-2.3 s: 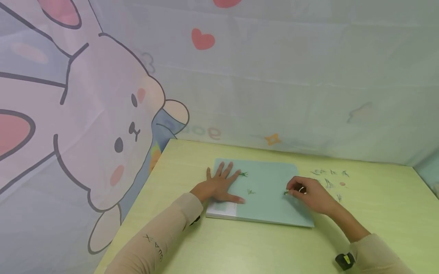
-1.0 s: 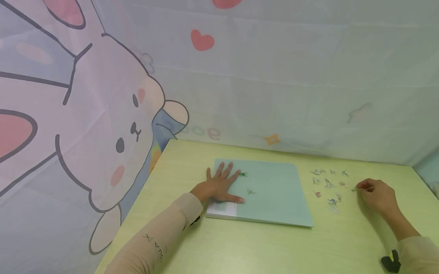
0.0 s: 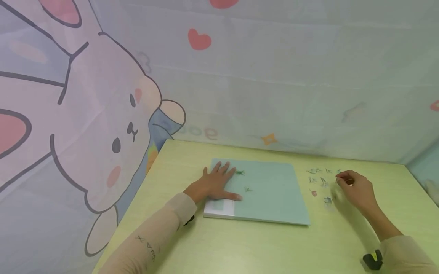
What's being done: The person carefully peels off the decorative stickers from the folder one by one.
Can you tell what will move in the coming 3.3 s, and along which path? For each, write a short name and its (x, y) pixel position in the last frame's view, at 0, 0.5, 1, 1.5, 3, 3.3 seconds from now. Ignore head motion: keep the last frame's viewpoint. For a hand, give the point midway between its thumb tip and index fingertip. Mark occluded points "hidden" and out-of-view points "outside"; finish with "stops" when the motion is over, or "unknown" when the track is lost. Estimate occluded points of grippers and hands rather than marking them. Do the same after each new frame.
right hand: (327, 175) (292, 168) (262, 173) (247, 184) (245, 189) (245, 187)

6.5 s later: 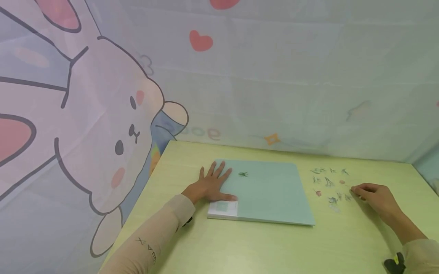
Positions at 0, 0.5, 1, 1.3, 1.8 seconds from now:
right hand: (343, 185) (343, 185) (334, 180) (317, 173) (293, 173)

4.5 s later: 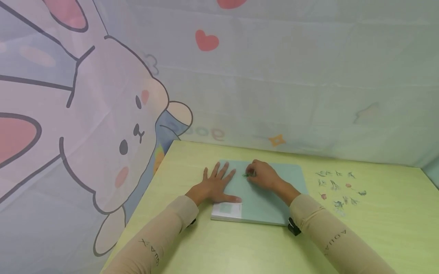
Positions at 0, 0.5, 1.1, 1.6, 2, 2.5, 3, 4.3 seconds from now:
dark green leafy sticker: (246, 175) (247, 175) (251, 172) (265, 172) (283, 170) (311, 168) (332, 175) (370, 208)
right hand: (244, 173) (244, 174) (246, 170) (260, 169) (279, 166) (305, 166) (325, 172) (361, 201)

